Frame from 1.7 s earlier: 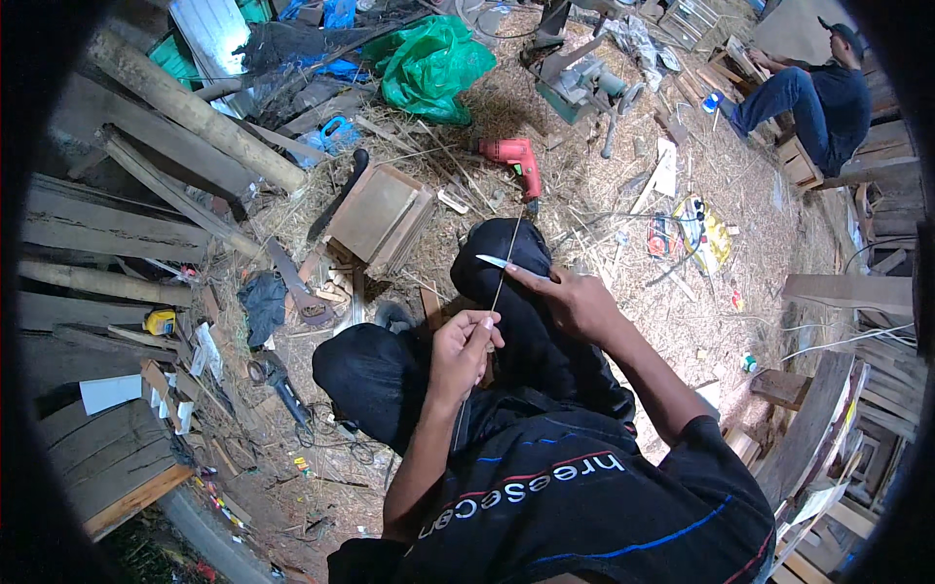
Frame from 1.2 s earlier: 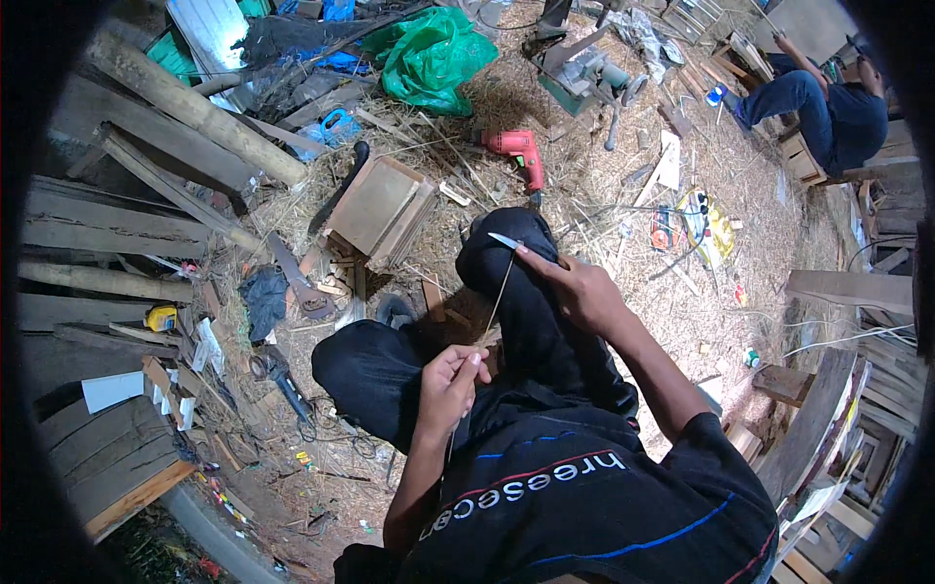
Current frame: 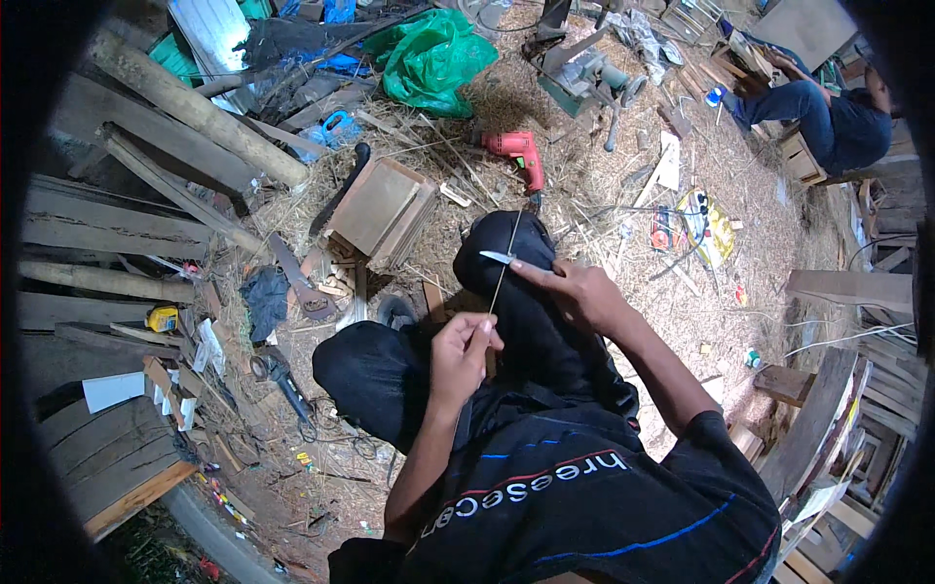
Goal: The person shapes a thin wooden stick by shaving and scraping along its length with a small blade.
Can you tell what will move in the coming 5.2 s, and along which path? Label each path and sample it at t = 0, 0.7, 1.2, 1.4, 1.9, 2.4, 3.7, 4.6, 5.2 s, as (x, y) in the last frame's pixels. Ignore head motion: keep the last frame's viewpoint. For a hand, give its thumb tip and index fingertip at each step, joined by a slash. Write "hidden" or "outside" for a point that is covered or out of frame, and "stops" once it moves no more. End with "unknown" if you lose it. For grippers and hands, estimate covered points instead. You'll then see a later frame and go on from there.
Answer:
small knife: (511, 261) (514, 259) (514, 255) (527, 242) (525, 245) (525, 246) (515, 254) (522, 248) (514, 262)
thin wooden stick: (491, 310) (493, 308) (493, 315) (490, 334) (496, 330) (496, 319) (502, 297) (485, 345) (490, 309)
left hand: (487, 323)/(493, 323) (490, 320)/(494, 316) (489, 333)/(493, 332) (484, 349)/(490, 350) (490, 342)/(495, 342) (492, 329)/(498, 330) (501, 311)/(503, 312) (476, 368)/(481, 367) (488, 321)/(493, 322)
right hand: (563, 295)/(520, 261) (561, 295)/(520, 260) (559, 294)/(521, 252) (566, 288)/(530, 244) (565, 291)/(528, 246) (566, 292)/(529, 246) (560, 295)/(521, 256) (556, 290)/(522, 255) (560, 294)/(517, 261)

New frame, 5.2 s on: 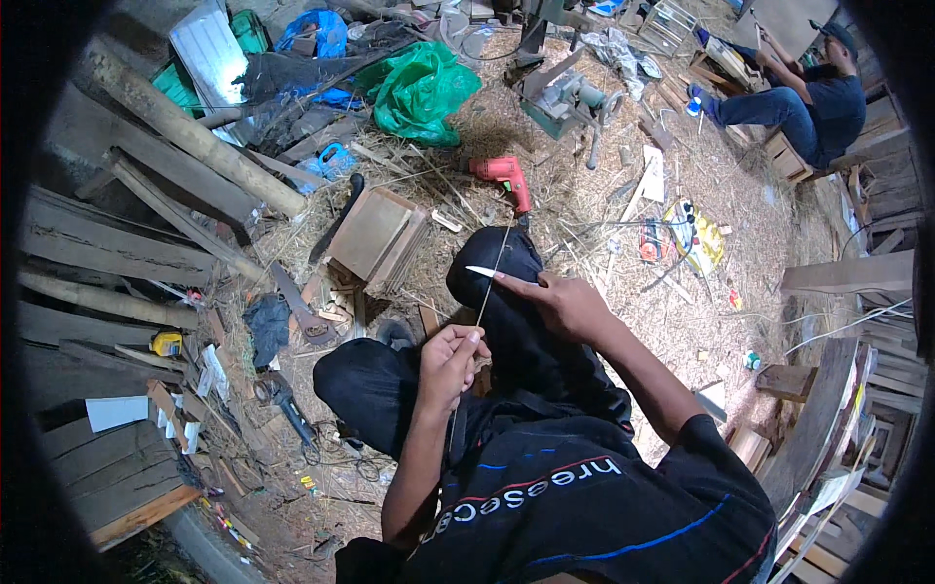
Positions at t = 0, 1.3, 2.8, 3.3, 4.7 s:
small knife: (498, 276) (503, 273) (507, 283) (512, 268) (447, 113)
thin wooden stick: (478, 321) (491, 315) (480, 337) (476, 354) (411, 188)
left hand: (476, 332)/(481, 334) (485, 335)/(485, 334) (475, 358)/(479, 358) (466, 370)/(473, 371) (400, 226)/(400, 227)
right hand: (544, 305)/(500, 275) (546, 304)/(505, 275) (553, 311)/(513, 278) (553, 302)/(517, 269) (424, 125)/(425, 132)

